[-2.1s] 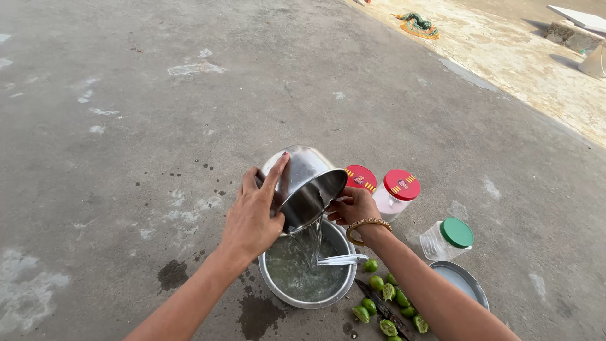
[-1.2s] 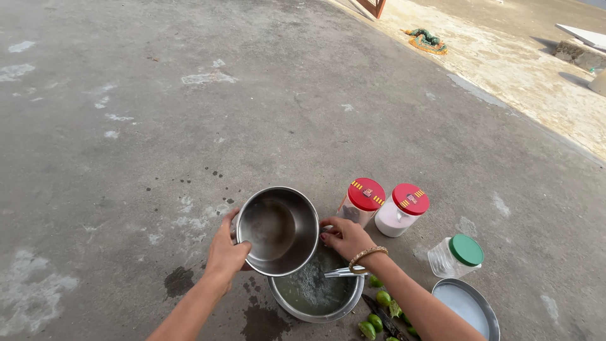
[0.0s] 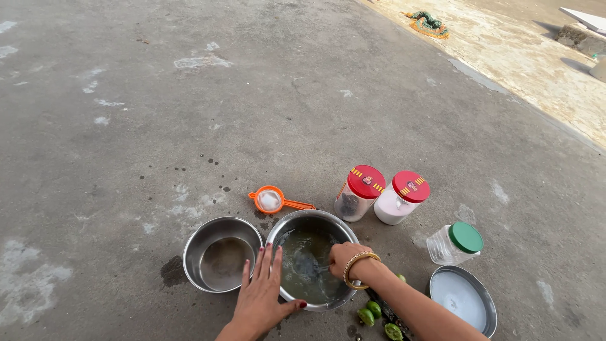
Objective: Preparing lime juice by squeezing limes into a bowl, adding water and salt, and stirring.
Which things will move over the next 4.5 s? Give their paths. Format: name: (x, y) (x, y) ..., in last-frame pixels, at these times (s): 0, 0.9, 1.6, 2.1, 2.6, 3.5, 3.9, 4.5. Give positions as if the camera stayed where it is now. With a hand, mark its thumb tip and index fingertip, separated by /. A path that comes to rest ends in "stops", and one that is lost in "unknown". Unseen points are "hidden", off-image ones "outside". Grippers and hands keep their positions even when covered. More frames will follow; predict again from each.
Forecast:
shallow steel bowl: (462, 301) (462, 301) (462, 301) (462, 301) (462, 301) (462, 301) (475, 299) (464, 293)
steel ladle: (324, 267) (321, 237) (329, 289) (310, 240) (331, 280) (340, 275) (332, 280) (332, 280)
round ice block: (458, 300) (458, 300) (458, 300) (458, 300) (458, 300) (458, 300) (477, 301) (466, 292)
left hand: (304, 308)/(275, 249) (305, 314)/(267, 252) (303, 317)/(268, 248) (305, 319)/(267, 248) (304, 319)/(268, 249) (305, 313)/(273, 245) (479, 325)/(470, 268) (442, 309)/(432, 284)
right hand: (335, 270)/(333, 266) (339, 246)/(334, 243) (356, 278)/(351, 283) (329, 239)/(327, 240) (345, 274)/(340, 273) (356, 273)/(354, 261) (485, 289)/(488, 279) (484, 316)/(476, 315)

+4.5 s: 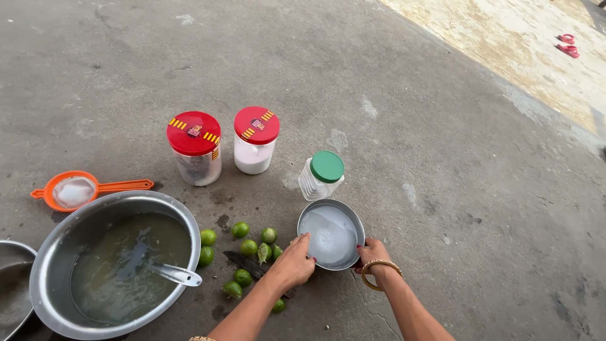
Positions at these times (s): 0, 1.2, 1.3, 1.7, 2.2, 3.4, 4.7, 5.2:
shallow steel bowl: (330, 234) (120, 200) (105, 202) (101, 208) (105, 211) (107, 232) (108, 232) (130, 240)
round ice block: (329, 235) (119, 204) (105, 207) (102, 212) (103, 215) (106, 232) (115, 258) (140, 274)
left hand: (311, 258)/(304, 233) (86, 227)/(69, 199) (73, 230)/(59, 202) (67, 239)/(37, 200) (66, 246)/(31, 200) (60, 236)/(68, 228) (48, 226)/(39, 198) (86, 245)/(82, 200)
right hand: (357, 247)/(353, 247) (176, 194)/(171, 191) (160, 194)/(160, 187) (148, 208)/(154, 194) (154, 211)/(153, 193) (147, 215)/(143, 198) (128, 239)/(151, 213) (147, 255)/(172, 210)

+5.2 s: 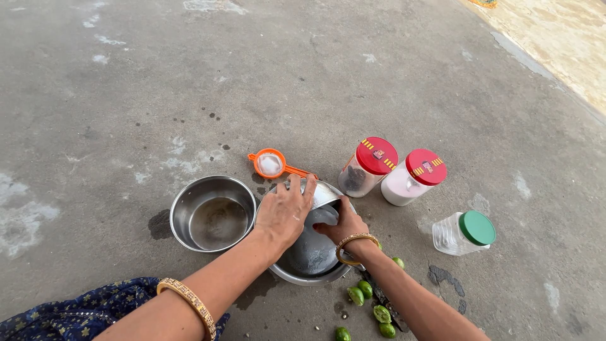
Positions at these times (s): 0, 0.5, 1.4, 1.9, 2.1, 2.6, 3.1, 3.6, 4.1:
shallow steel bowl: (312, 213) (308, 224) (313, 230) (322, 208) (319, 209) (348, 192) (419, 228) (400, 231) (397, 224)
steel ladle: (330, 256) (330, 256) (330, 256) (330, 256) (330, 256) (340, 219) (344, 202) (332, 201) (332, 201)
left hand: (297, 206)/(309, 172) (295, 227)/(304, 188) (303, 206)/(329, 189) (305, 209)/(341, 202) (310, 211)/(342, 203) (295, 203)/(289, 170) (345, 214)/(348, 199) (393, 251)/(380, 226) (295, 209)/(298, 205)
right hand: (314, 229)/(336, 201) (333, 215)/(332, 195) (344, 212)/(342, 180) (351, 214)/(344, 183) (350, 211)/(343, 182) (374, 213)/(376, 199) (451, 244)/(445, 249) (408, 256)/(404, 261) (352, 205)/(365, 198)

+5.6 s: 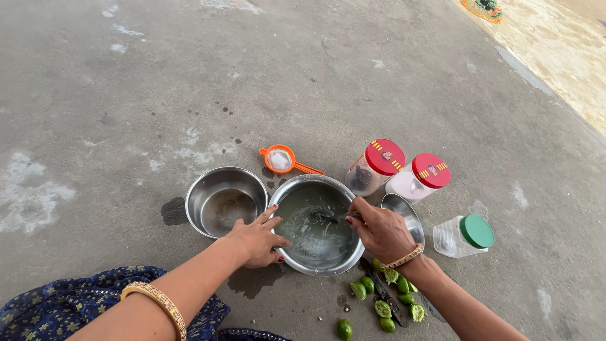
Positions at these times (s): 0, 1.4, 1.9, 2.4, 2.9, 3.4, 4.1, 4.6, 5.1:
steel ladle: (335, 219) (324, 225) (341, 234) (348, 225) (345, 217) (339, 228) (352, 216) (357, 216) (344, 214)
left hand: (283, 261)/(289, 246) (280, 259)/(280, 241) (278, 261)/(278, 243) (284, 262)/(285, 212) (280, 261)/(279, 222) stops
right hand: (347, 221)/(354, 215) (334, 229)/(342, 224) (355, 225)/(361, 227) (393, 224)/(394, 227) (386, 217)/(387, 220) (375, 224)/(376, 229) (394, 221)/(395, 224) (399, 211)/(401, 215) (381, 209)/(382, 211)

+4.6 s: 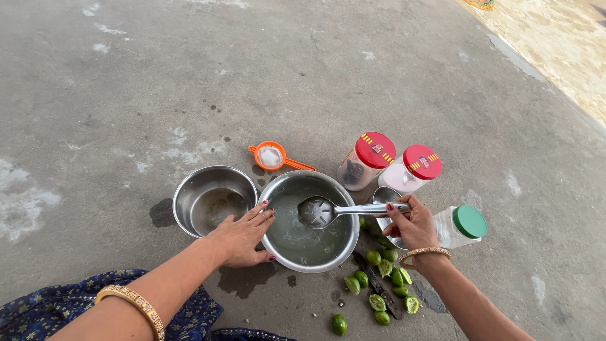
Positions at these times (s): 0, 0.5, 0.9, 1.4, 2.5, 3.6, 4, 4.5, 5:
steel ladle: (348, 209) (336, 208) (337, 216) (331, 223) (311, 215) (315, 217) (309, 233) (324, 219) (334, 229)
right hand: (390, 203)/(392, 207) (373, 202)/(374, 203) (367, 209)/(371, 206) (370, 222)/(371, 225) (329, 225)/(334, 218) (331, 229)/(326, 221) (321, 261)/(317, 255) (341, 238)/(336, 233) (354, 220)/(359, 223)

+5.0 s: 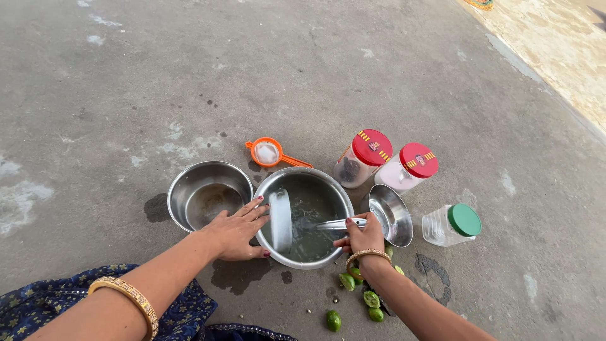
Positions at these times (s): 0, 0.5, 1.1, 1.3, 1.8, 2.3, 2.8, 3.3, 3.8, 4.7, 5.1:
steel ladle: (329, 225) (333, 216) (325, 210) (313, 212) (302, 213) (309, 202) (307, 220) (304, 206) (297, 202) (332, 221) (343, 216)
left hand: (267, 255)/(265, 216) (268, 255)/(268, 217) (268, 254)/(268, 219) (268, 254)/(268, 219) (268, 253)/(267, 218) (266, 251)/(265, 220) (265, 252)/(266, 220) (267, 252)/(266, 220) (268, 252)/(265, 220) (264, 257)/(280, 205) (268, 254)/(269, 218)
right hand: (350, 217)/(354, 219) (358, 208)/(361, 209) (342, 212)/(349, 204) (328, 222)/(333, 214) (316, 224)/(322, 216) (325, 206)/(325, 200) (319, 222)/(326, 215) (314, 207)/(319, 199) (313, 216)/(304, 208) (349, 203)/(354, 206) (378, 197)/(379, 199)

